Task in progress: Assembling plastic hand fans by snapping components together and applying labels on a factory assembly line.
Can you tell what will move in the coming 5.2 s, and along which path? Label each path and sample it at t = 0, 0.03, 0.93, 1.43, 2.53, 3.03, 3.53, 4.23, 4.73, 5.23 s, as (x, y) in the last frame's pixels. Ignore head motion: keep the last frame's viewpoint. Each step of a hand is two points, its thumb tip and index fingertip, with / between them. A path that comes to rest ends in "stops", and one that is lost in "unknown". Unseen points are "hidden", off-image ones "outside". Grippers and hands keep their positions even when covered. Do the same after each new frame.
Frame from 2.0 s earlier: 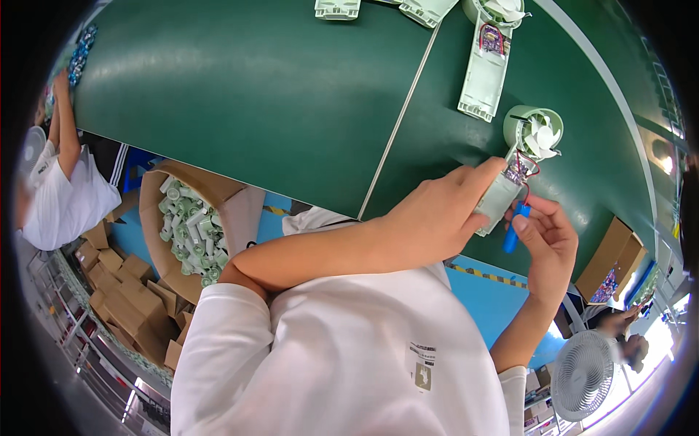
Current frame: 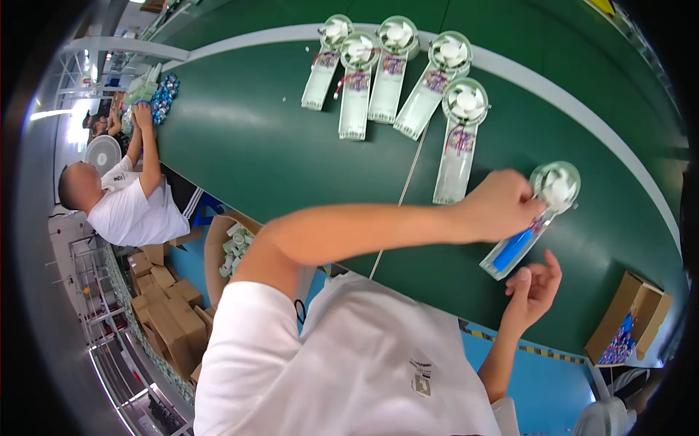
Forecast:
mint green hand fan: (537, 218) (547, 203) (518, 10) stops
mint green hand fan: (460, 140) (460, 140) (460, 140) (491, 189) (500, 195) (507, 199) (507, 202) (505, 201) (505, 200) (503, 194)
blue cylindrical battery: (513, 250) (524, 236) (517, 13) stops
left hand: (542, 206)/(520, 216) (553, 192)/(530, 203) (452, 157)/(446, 132) (464, 226)/(461, 198) (478, 221)/(479, 206) (487, 236)/(474, 221) (487, 226)/(474, 225) (489, 228)/(476, 226) (486, 232)/(476, 218) (494, 226)/(497, 209)
right hand: (521, 266)/(538, 249) (528, 265)/(544, 249) (500, 185)/(493, 181) (490, 211)/(486, 208) (504, 214)/(497, 210) (517, 214)/(516, 210) (517, 207)/(518, 201) (515, 210)/(517, 208) (517, 211)/(523, 212) (514, 216)/(507, 218)

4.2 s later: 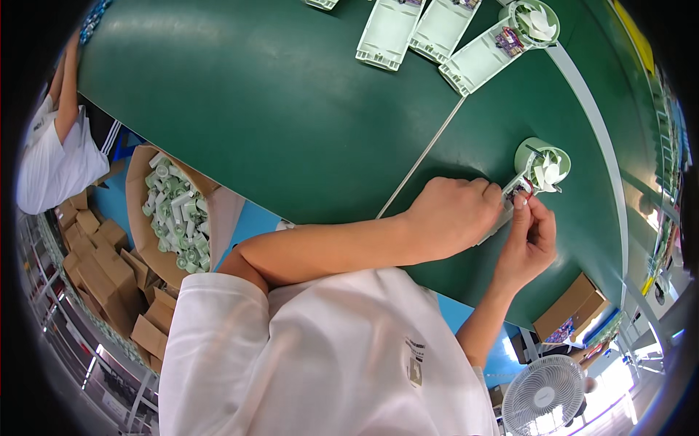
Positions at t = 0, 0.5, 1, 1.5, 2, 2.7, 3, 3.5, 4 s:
left hand: (493, 210)/(481, 204) (490, 214)/(482, 195) (509, 217)/(520, 202) (507, 218)/(522, 207) (498, 209)/(481, 188) (500, 204)/(473, 204) (502, 207)/(475, 206) (503, 202)/(477, 202) (446, 174)/(439, 163)
right hand: (523, 200)/(524, 197) (525, 202)/(530, 204) (525, 209)/(514, 205) (528, 212)/(516, 211) (529, 207)/(528, 201) (527, 208)/(528, 204) (528, 208)/(529, 203) (533, 197)/(533, 193) (593, 279)/(590, 269)

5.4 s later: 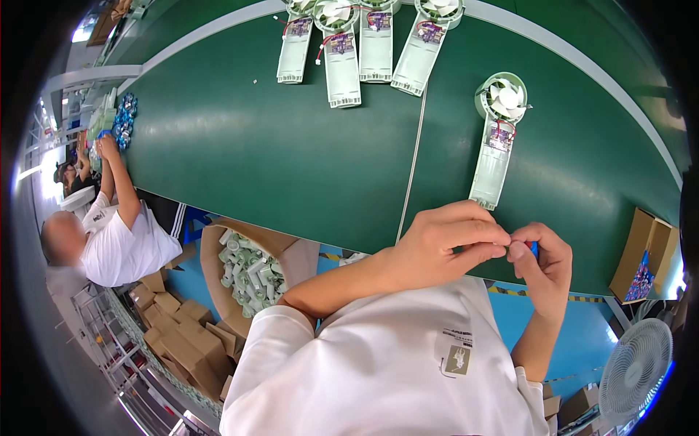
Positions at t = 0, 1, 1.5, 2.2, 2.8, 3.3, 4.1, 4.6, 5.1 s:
mint green hand fan: (498, 140) (498, 140) (504, 138) (501, 133) (485, 135) (490, 132) (481, 135) (493, 141) outside
blue cylindrical battery: (533, 251) (538, 216) (534, 164) (530, 171) (515, 189) (483, 176) (469, 167) (482, 179) (525, 15)
left hand: (494, 251)/(506, 236) (511, 213)/(505, 189) (497, 168)/(480, 171) (499, 160)/(481, 168) (487, 211)/(477, 148) (492, 214)/(484, 147) (486, 185)/(471, 142) (504, 132)/(487, 139) (525, 1)/(511, 3)
right hand: (512, 252)/(511, 244) (528, 203)/(526, 200) (525, 154)/(525, 148) (520, 142)/(523, 140) (526, 166)/(523, 156) (507, 162)/(512, 147) (492, 160)/(511, 141) (498, 166)/(505, 146) (518, 174)/(519, 172)

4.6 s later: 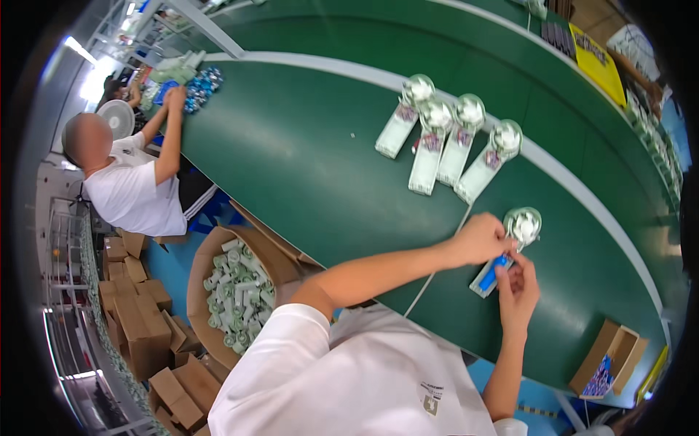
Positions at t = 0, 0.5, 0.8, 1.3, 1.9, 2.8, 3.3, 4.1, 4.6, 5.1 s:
mint green hand fan: (507, 249) (566, 142) (550, 90) (553, 88) (553, 88) hidden hidden hidden hidden hidden
mint green hand fan: (489, 161) (489, 161) (489, 161) (488, 160) (496, 266) (502, 275) stops
blue cylindrical battery: (493, 272) (559, 157) (548, 102) (555, 98) (555, 98) hidden hidden hidden hidden hidden
left hand: (514, 244)/(499, 247) (563, 141)/(552, 141) (541, 79)/(528, 83) (511, 168)/(507, 133) (501, 259)/(501, 227) (487, 290)/(494, 276) (486, 289)/(498, 260) (490, 286)/(496, 267) (492, 289)/(485, 262) (488, 283)/(478, 281)
right hand: (502, 269)/(512, 255) (513, 279)/(515, 278) (510, 280)/(510, 279) (515, 275)/(514, 275) (505, 287)/(502, 281) (500, 287)/(491, 288) (499, 287)/(493, 286) (507, 283)/(499, 282) (515, 285)/(512, 282) (505, 282)/(509, 276)

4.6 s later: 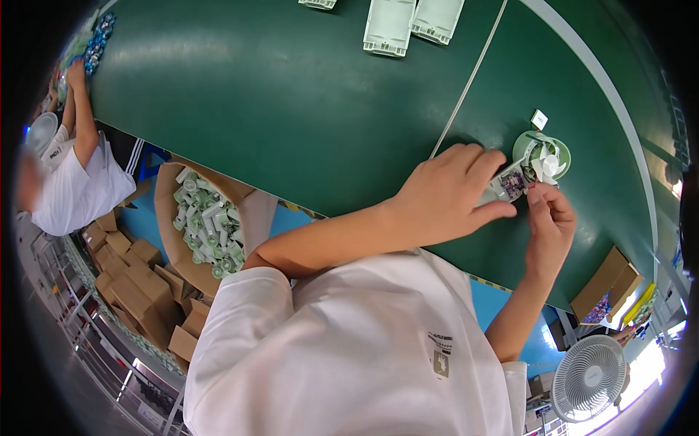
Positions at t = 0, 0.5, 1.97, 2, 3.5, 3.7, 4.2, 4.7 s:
left hand: (505, 202)/(496, 163) (497, 191)/(484, 186) (492, 181)/(481, 173) (491, 180)/(482, 171) (496, 207)/(502, 201) (499, 211)/(503, 202) (499, 206)/(504, 195) (491, 193)/(472, 190)
right hand: (530, 193)/(526, 188) (517, 188)/(523, 181) (532, 184)/(539, 171) (526, 184)/(533, 170) (518, 201)/(508, 204) (519, 201)/(510, 207) (516, 203)/(514, 198) (522, 191)/(527, 189)

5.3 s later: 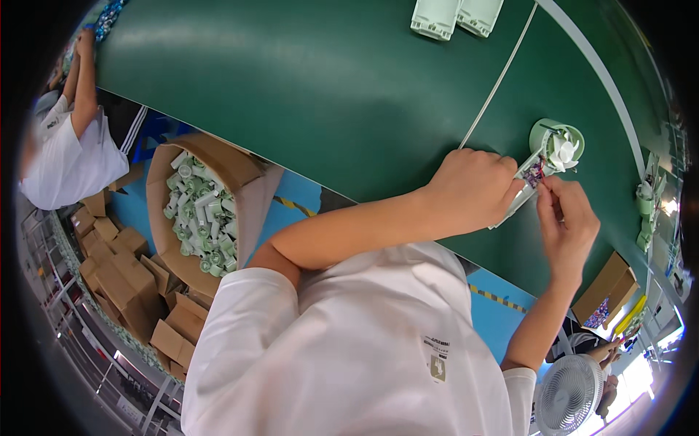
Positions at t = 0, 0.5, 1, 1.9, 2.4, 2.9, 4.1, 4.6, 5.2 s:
blue cylindrical battery: hidden hidden hidden (622, 309) (595, 293) (532, 261) (557, 221) (559, 221) (556, 226)
left hand: (515, 185)/(496, 185) (510, 183)/(493, 181) (496, 204)/(483, 193) (512, 215)/(503, 212) (504, 248)/(518, 237) (504, 243)/(514, 235) (510, 204)/(497, 190) (511, 206)/(502, 192) (510, 210)/(505, 192)
right hand: (546, 186)/(550, 183) (541, 177)/(548, 171) (616, 291)/(616, 290) (629, 315)/(631, 300) (507, 237)/(511, 238) (512, 248)/(520, 241) (543, 200)/(546, 198) stops

